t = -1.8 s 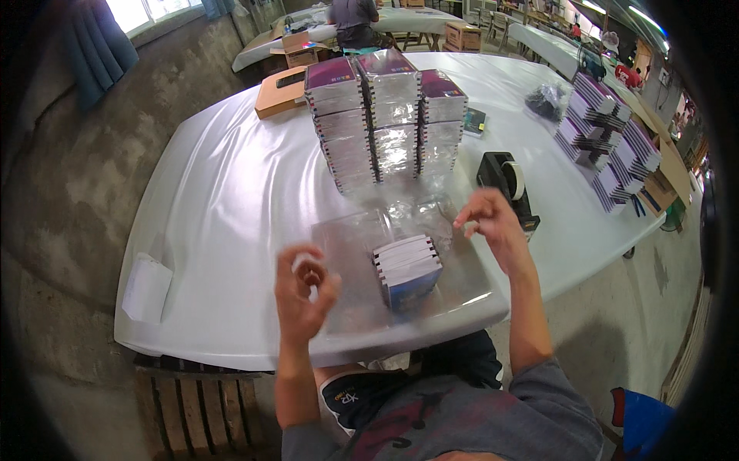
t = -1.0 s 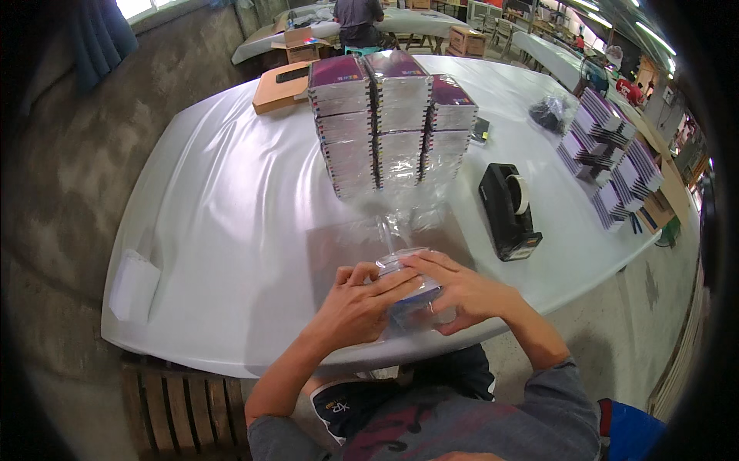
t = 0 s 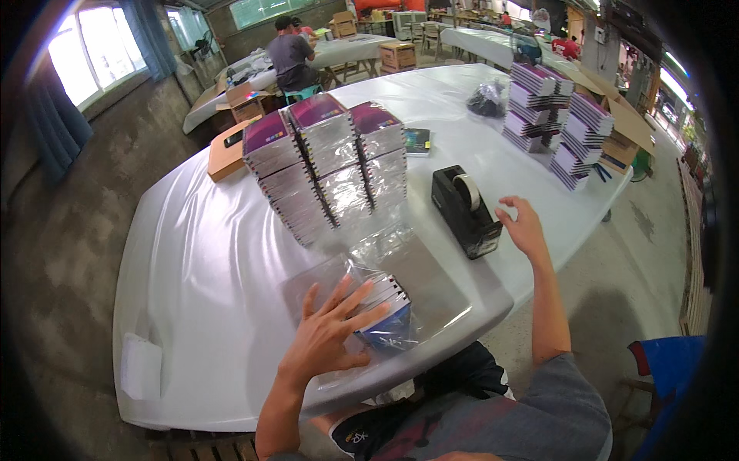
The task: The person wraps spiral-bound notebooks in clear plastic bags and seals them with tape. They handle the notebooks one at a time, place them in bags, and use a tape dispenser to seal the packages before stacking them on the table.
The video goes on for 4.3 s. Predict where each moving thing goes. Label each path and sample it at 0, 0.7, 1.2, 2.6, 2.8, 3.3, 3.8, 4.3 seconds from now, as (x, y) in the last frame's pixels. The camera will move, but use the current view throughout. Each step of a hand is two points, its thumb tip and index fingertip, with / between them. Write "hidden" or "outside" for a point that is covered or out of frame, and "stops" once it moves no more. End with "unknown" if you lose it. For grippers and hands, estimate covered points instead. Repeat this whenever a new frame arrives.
left hand: (360, 358)/(386, 311) (356, 358)/(383, 313) (355, 361)/(390, 310) (368, 339)/(371, 311) (370, 337)/(366, 311) (371, 306)/(364, 299) (355, 293)/(352, 284) (355, 301)/(343, 283)
right hand: (492, 212)/(498, 203) (492, 242)/(493, 244) (373, 304)/(346, 242) (500, 388)/(497, 383) (440, 331)/(430, 303) (382, 304)/(380, 239) (365, 300)/(357, 269) (365, 300)/(365, 290)

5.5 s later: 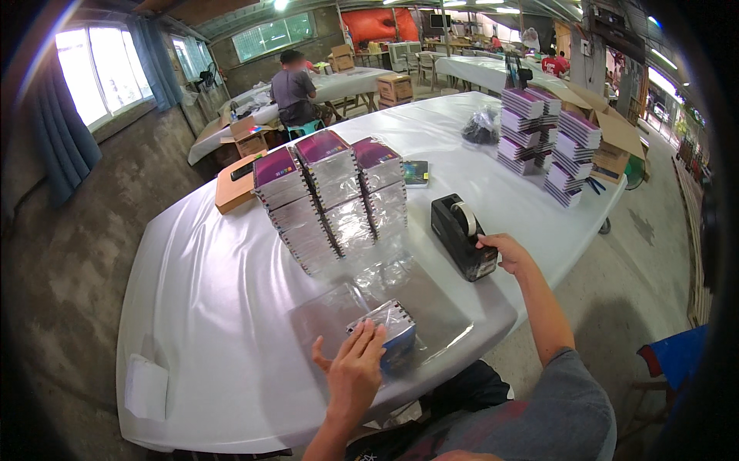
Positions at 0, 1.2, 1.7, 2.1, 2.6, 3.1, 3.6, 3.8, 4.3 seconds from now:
bundle of purple and blue spiral notebooks: (385, 334) (381, 331) (382, 331) (388, 332) (435, 311) (421, 133) (368, 141) stops
clear plastic wrapper: (385, 331) (380, 327) (381, 327) (388, 329) (433, 308) (421, 133) (368, 141) stops
left hand: (380, 349)/(379, 332) (386, 351)/(376, 332) (379, 356)/(383, 326) (394, 368)/(380, 326) (448, 360)/(476, 342) (374, 305)/(342, 284) (363, 319)/(325, 306) unknown
right hand: (480, 236)/(479, 247) (399, 328)/(394, 347) (386, 341)/(383, 357) (387, 349)/(390, 352) (462, 310)/(441, 295) (437, 133)/(424, 130) (380, 131)/(379, 141) (381, 131)/(380, 141) (435, 169)/(430, 159)

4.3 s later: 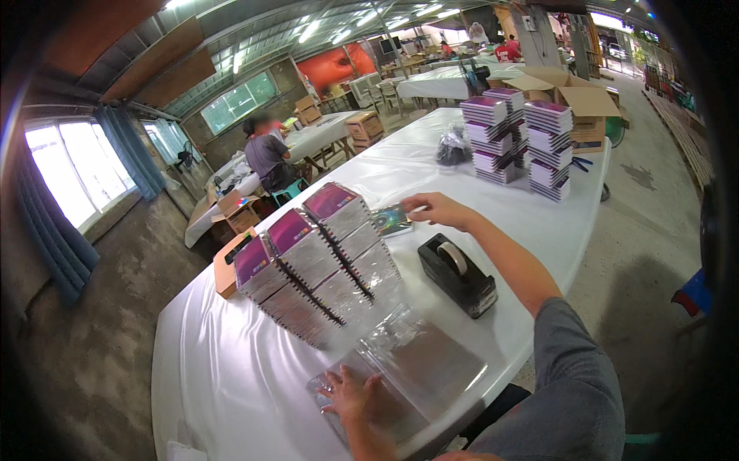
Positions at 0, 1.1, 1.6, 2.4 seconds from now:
bundle of purple spiral notebooks: (548, 116) (544, 118) (546, 108) (387, 402)
right hand: (411, 216)/(404, 205) (564, 126)/(550, 103) (566, 123)/(557, 103) (409, 403)/(349, 393)

